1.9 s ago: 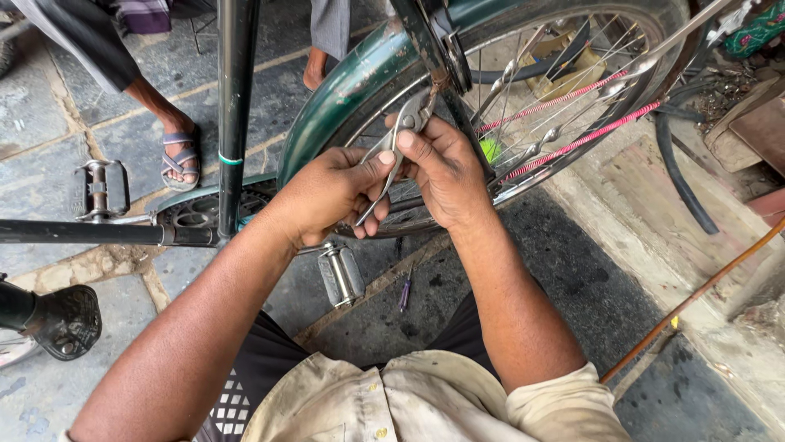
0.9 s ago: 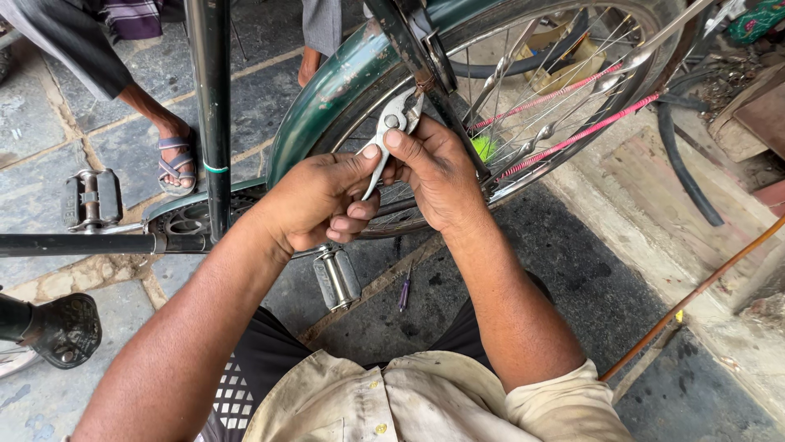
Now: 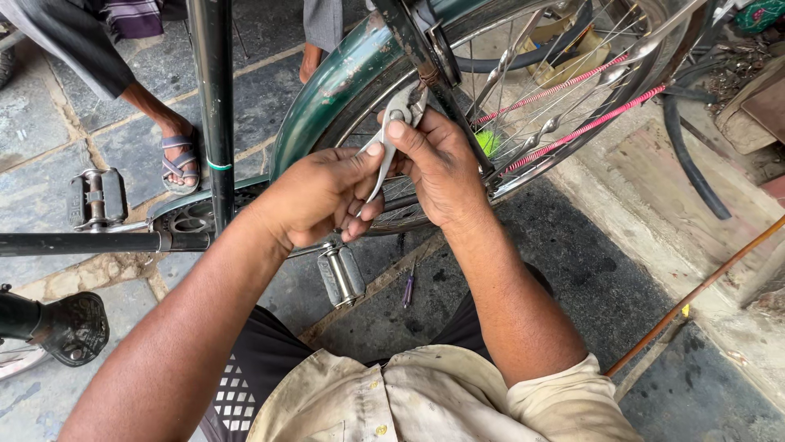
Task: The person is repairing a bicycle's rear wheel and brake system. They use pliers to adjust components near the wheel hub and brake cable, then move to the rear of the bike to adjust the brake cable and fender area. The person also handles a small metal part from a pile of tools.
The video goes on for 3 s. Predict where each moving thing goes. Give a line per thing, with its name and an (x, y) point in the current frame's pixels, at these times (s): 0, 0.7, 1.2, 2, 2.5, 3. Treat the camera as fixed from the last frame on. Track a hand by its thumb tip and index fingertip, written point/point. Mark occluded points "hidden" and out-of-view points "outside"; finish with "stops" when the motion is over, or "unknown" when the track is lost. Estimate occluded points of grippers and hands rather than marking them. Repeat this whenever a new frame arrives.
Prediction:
steel slip-joint pliers: (389, 138) (391, 134) (400, 194) (414, 153) (428, 142) (413, 135)
left hand: (379, 141)/(374, 183) (394, 151)/(389, 159) (393, 164)/(370, 123) (425, 103)/(423, 91) (445, 112)/(427, 112) (424, 124)/(429, 101)
right hand: (400, 125)/(387, 117) (401, 130)/(360, 124) (382, 225)/(387, 203) (403, 169)/(391, 165) (425, 158)/(409, 182) (399, 169)/(386, 170)

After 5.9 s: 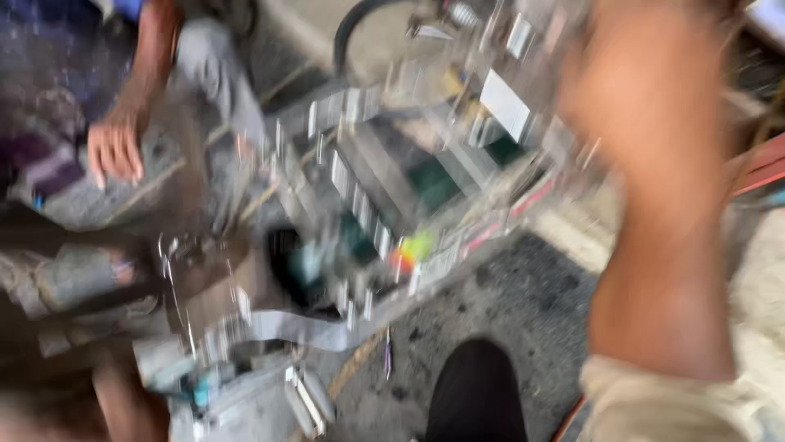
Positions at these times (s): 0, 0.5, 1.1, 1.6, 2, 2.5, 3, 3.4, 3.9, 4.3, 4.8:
steel slip-joint pliers: hidden (578, 27) (546, 39) (525, 46) (544, 86) outside (519, 259) (299, 270) outside outside outside
dark green bicycle with rear carrier: (276, 301) (177, 218) (208, 243) (223, 289) (295, 330) outside outside outside outside outside outside
left hand: (66, 301)/(43, 302) (88, 372)/(72, 384) outside (584, 135)/(570, 161) (601, 183)/(611, 202) outside outside outside outside (461, 388)/outside outside
right hand: (574, 54)/(586, 13) (607, 55)/outside (573, 59)/outside (546, 36)/(487, 38) (561, 94)/(548, 110) outside (527, 243)/(515, 252) (305, 261)/(301, 266) (336, 434)/outside outside outside

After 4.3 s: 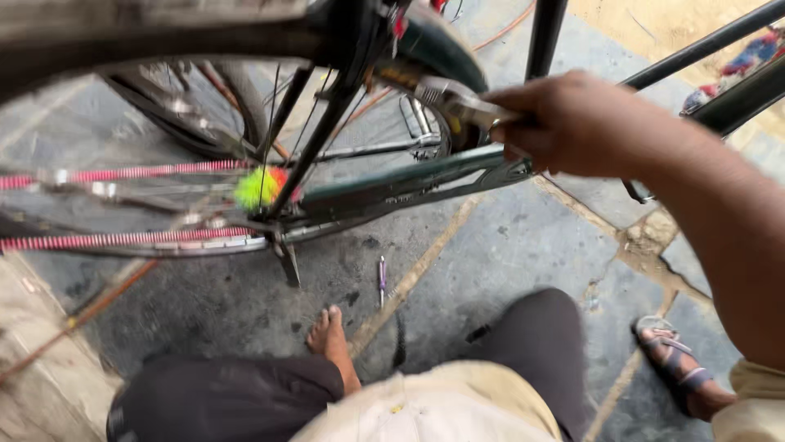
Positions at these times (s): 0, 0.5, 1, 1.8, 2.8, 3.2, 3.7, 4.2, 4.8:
steel slip-joint pliers: (472, 110) (454, 86) (450, 84) (448, 91) (451, 86) (447, 81) (459, 99) (429, 247) (422, 269)
left hand: (298, 215)/(228, 138) (395, 101)/(341, 41) (384, 99)/(337, 45) (390, 107)/(330, 47) (385, 94)/(338, 45) (383, 95)/(337, 48) (372, 106)/(352, 64) (379, 83)/(366, 83) (391, 87)/(374, 76)
right hand: (499, 132)/(476, 108) (464, 110)/(472, 109) (470, 95)/(468, 99) (476, 107)/(450, 95) (479, 112)/(503, 122) (495, 100)/(520, 97) (497, 106)/(502, 87) (442, 257)/(445, 245) (434, 281)/(438, 274)

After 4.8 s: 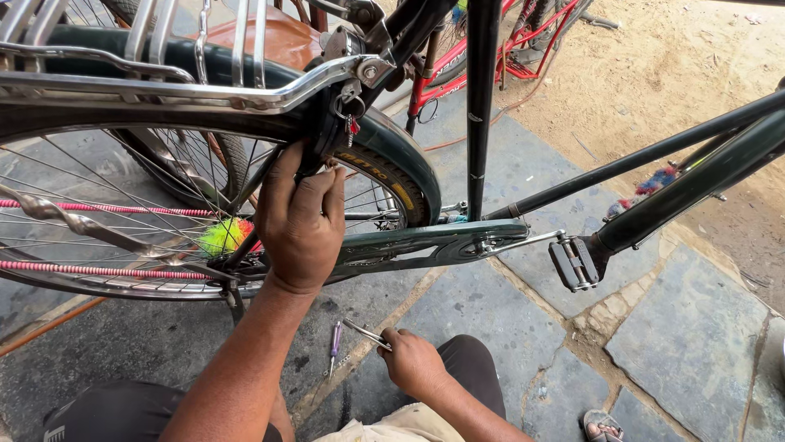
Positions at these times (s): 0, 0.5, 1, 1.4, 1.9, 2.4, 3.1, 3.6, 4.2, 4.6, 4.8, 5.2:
steel slip-joint pliers: (372, 336) (374, 345) (374, 354) (379, 356) (382, 353) (383, 297) (356, 216) (352, 214) (330, 211) (352, 212) (349, 199) (342, 201)
left hand: (347, 169)/(333, 159) (347, 176)/(335, 153) (344, 163)/(339, 146) (346, 162)/(338, 154) (346, 164)/(338, 155) (330, 176)/(313, 180) (346, 203)/(339, 172) (341, 189)/(344, 185) (330, 204)/(334, 202) (335, 207)/(336, 183) (346, 203)/(344, 177) (334, 197)/(349, 177)
right hand: (382, 349)/(387, 343) (384, 359)/(390, 355) (385, 368)/(391, 365) (388, 373)/(394, 369) (384, 371)/(388, 369) (382, 316)/(377, 309) (356, 238)/(353, 232) (341, 226)/(342, 244) (341, 221)/(349, 268) (358, 239)/(353, 224) (358, 224)/(364, 199) (345, 233)/(356, 231)

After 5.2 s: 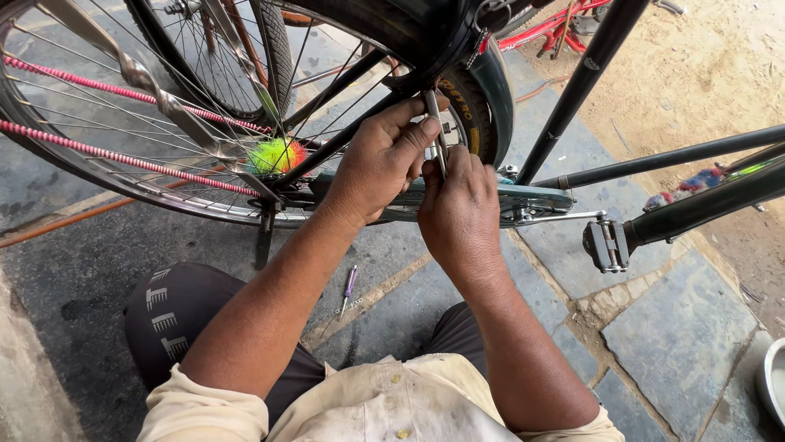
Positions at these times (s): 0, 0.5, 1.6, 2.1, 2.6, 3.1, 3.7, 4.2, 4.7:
steel slip-joint pliers: (437, 133) (437, 132) (438, 139) (436, 127) (452, 148) (508, 100) (504, 95) (488, 102) (513, 131)
left hand: (436, 124)/(447, 108) (435, 121)/(448, 109) (440, 120)/(440, 123) (449, 120)/(441, 129) (430, 104)/(420, 92) (437, 98)/(446, 82) (440, 103)/(442, 85) (438, 112)/(435, 104) (410, 113)/(396, 95)
right hand: (430, 167)/(442, 168) (428, 165)/(439, 166) (418, 148)/(426, 182) (438, 150)/(442, 198) (428, 159)/(413, 154) (451, 97)/(444, 89) (453, 97)/(440, 90) (443, 107)/(431, 107) (463, 135)/(470, 132)

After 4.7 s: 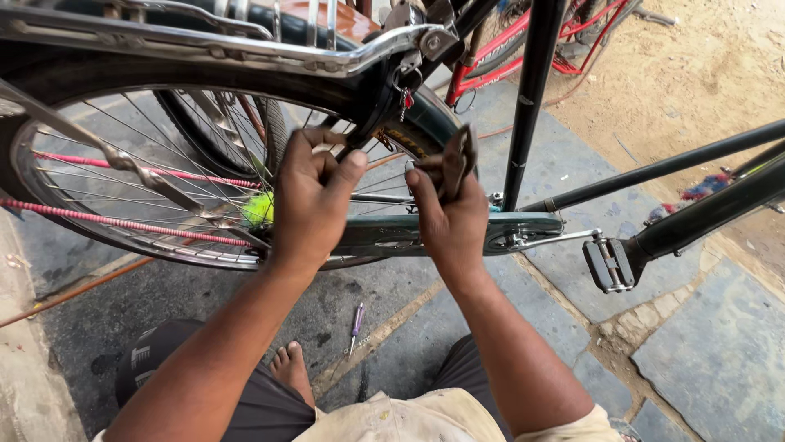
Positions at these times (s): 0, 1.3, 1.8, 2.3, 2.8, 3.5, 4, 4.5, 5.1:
steel slip-joint pliers: (456, 169) (406, 209) (433, 158) (424, 154) (415, 165) (416, 172) (370, 217) (404, 199) (398, 171)
left hand: (353, 165)/(342, 150) (380, 149)/(365, 109) (382, 148)/(366, 118) (376, 138)/(362, 114) (383, 141)/(372, 120) (372, 148)/(358, 123) (362, 150)/(352, 125) (376, 153)/(358, 118) (378, 142)/(359, 114)
right hand: (409, 178)/(418, 174) (390, 228)/(392, 221) (465, 190)/(454, 139) (449, 174)/(461, 168) (411, 181)/(433, 185) (422, 195)/(426, 191) (370, 232)/(362, 203) (404, 220)/(404, 217) (403, 194)/(420, 151)

